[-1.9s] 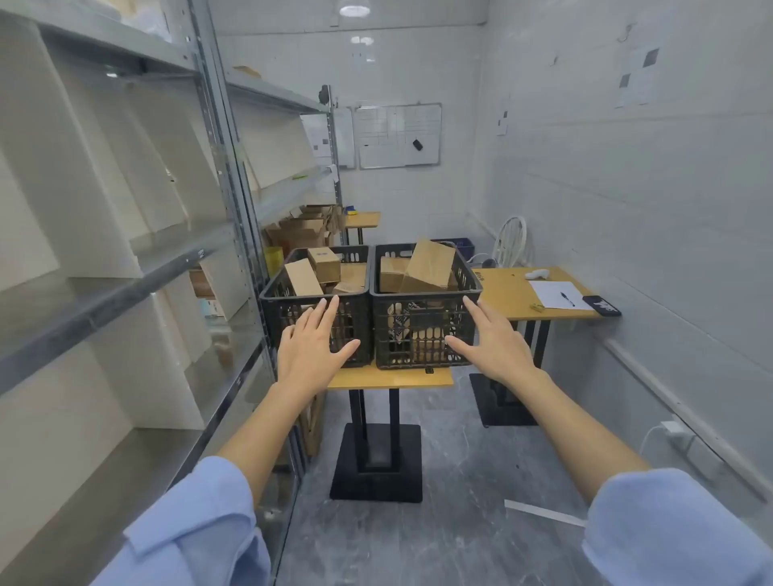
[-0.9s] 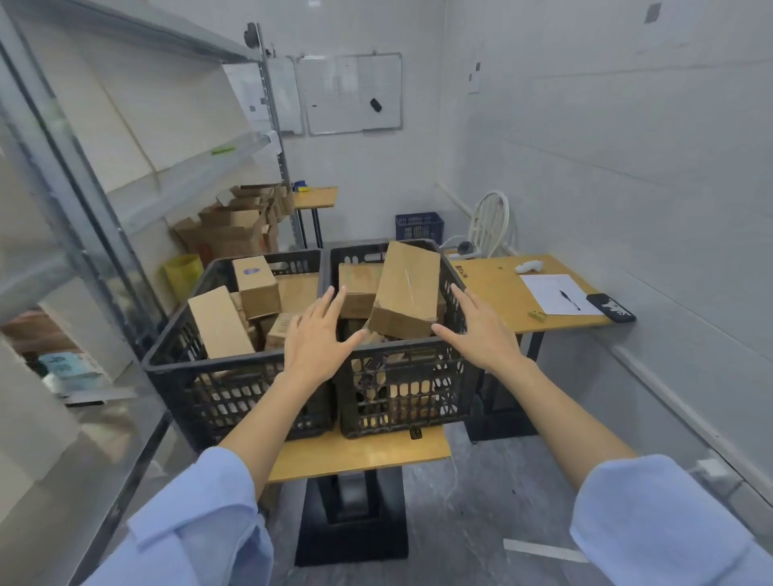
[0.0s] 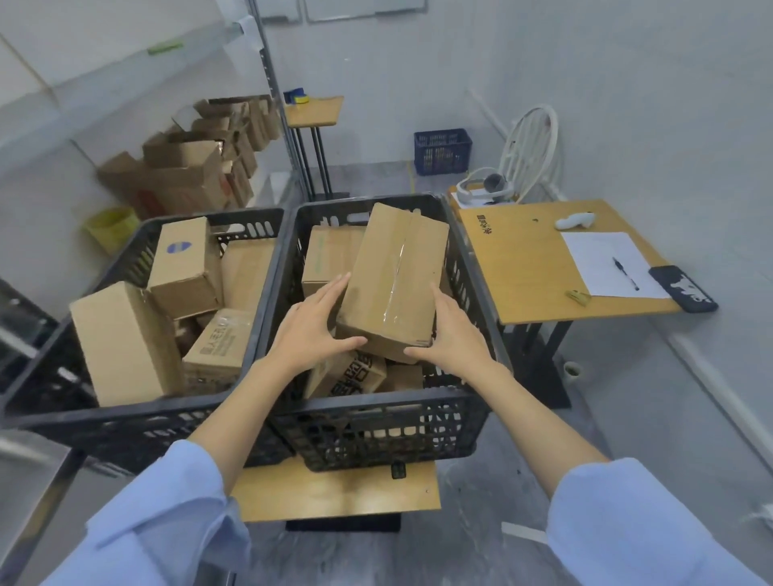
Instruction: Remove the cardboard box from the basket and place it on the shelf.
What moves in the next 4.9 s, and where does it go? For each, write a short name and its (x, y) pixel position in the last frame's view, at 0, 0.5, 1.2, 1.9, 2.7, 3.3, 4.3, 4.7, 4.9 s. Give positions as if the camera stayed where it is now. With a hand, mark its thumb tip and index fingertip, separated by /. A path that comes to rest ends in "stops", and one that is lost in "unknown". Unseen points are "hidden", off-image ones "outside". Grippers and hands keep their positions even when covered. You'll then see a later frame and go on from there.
tall cardboard box labeled 7786: (394, 280) (394, 277) (378, 253) (385, 287) (347, 375) (125, 476) hidden hidden hidden
left hand: (369, 336)/(348, 271) (369, 334)/(352, 270) (352, 307)/(320, 247) (352, 317)/(311, 244) (310, 479)/(204, 397) outside unknown
right hand: (399, 351)/(430, 281) (395, 351)/(426, 287) (401, 317)/(431, 269) (428, 323)/(459, 233) (407, 392)/(434, 277) (259, 509)/(287, 324) outside outside unknown

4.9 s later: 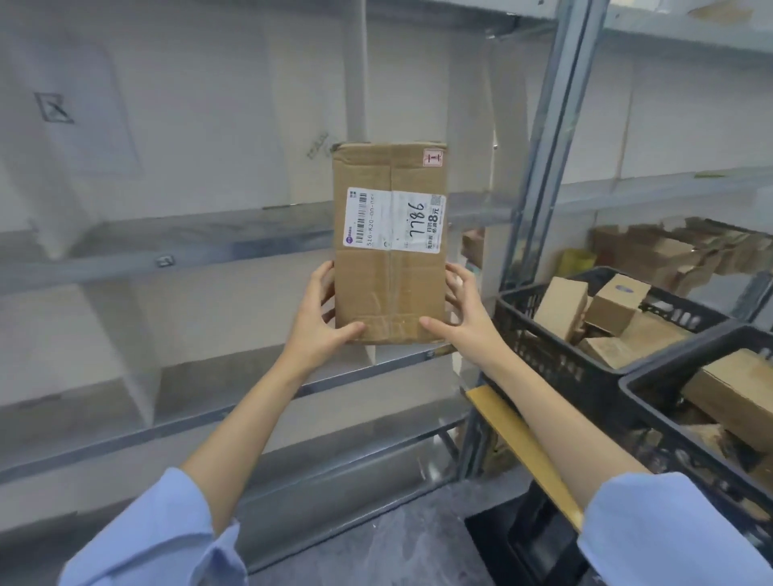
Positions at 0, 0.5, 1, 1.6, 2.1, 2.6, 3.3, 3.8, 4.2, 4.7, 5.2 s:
tall cardboard box labeled 7786: (390, 243) (18, 314) outside outside outside outside outside outside hidden hidden hidden
left hand: (369, 322)/(341, 262) (12, 444)/outside outside unknown
right hand: (414, 315)/(443, 264) (95, 388)/(123, 310) outside outside outside outside outside outside outside (406, 555)/(489, 488) (714, 457)/outside

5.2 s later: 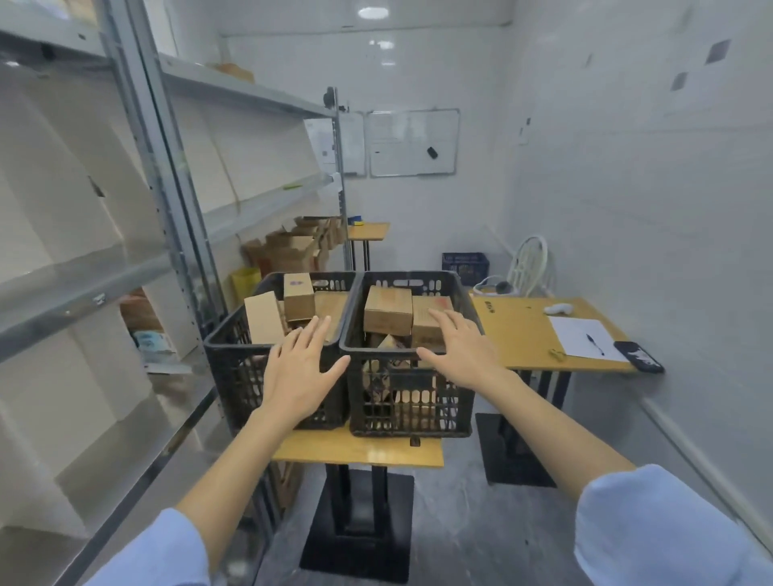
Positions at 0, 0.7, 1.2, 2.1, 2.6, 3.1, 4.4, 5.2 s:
small taped cardboard box with green print: (388, 309) (388, 309) (391, 303) (389, 311) (395, 294) (397, 269) (328, 251) (158, 332)
left hand: (346, 352)/(327, 313) (392, 292)/(377, 271) (393, 305)/(378, 282) (389, 315)/(373, 291) (390, 298)/(378, 274) (393, 278)/(376, 258) (343, 262)/(305, 242) (218, 356)/(133, 333)
right hand: (419, 344)/(431, 306) (421, 294)/(427, 273) (410, 307)/(416, 288) (398, 315)/(410, 296) (404, 304)/(416, 280) (405, 271)/(426, 253) (364, 242)/(365, 239) (252, 340)/(217, 293)

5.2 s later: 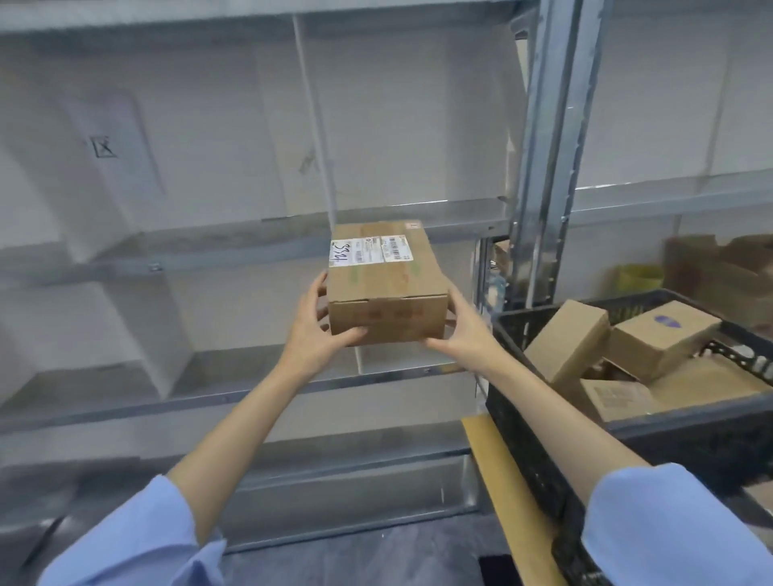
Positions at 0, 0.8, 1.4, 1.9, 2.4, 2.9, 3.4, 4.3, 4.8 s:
small taped cardboard box with green print: (385, 282) (173, 315) outside outside outside outside outside outside outside
left hand: (367, 328)/(332, 272) (175, 388)/(127, 338) outside outside outside outside outside outside outside
right hand: (414, 338)/(432, 275) (211, 373)/(242, 309) outside/(26, 324) outside outside outside outside outside outside

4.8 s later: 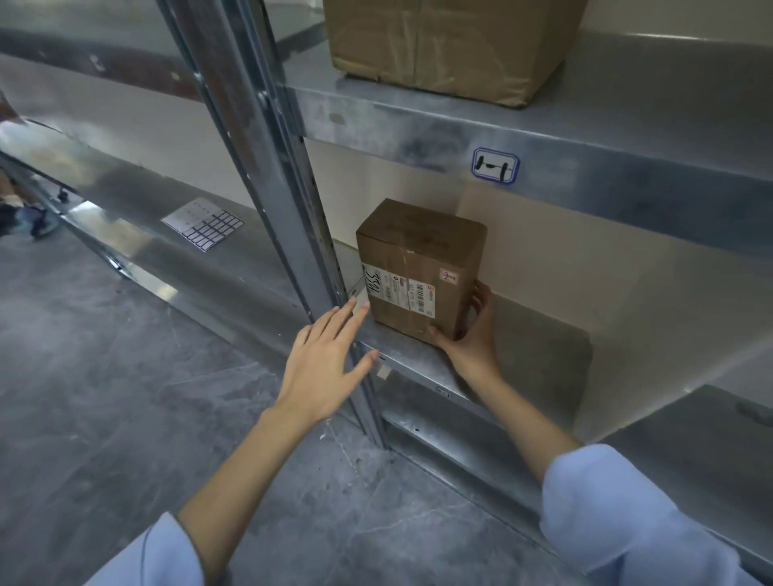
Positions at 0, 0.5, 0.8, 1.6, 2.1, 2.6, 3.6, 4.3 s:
left hand: (376, 349)/(364, 301) (387, 401)/(391, 329) outside/(578, 455) unknown
right hand: (426, 330)/(471, 288) (471, 388)/(508, 357) outside/(746, 536) unknown

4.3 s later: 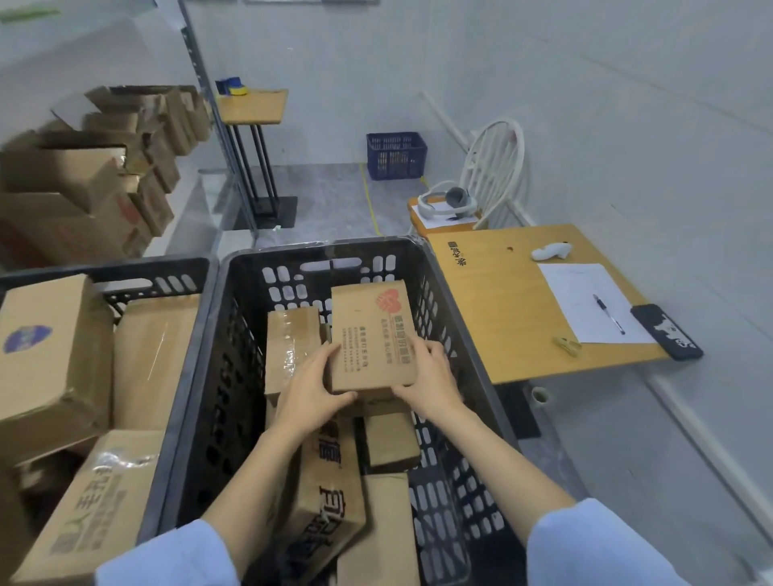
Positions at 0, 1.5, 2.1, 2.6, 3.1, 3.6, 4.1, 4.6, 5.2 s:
cardboard box with red heart logo: (373, 340) (199, 253) outside hidden hidden hidden hidden hidden hidden
left hand: (359, 393)/(337, 340) (200, 342)/(112, 266) outside unknown
right hand: (395, 386)/(407, 331) (267, 293)/(302, 235) outside/(1, 417) unknown

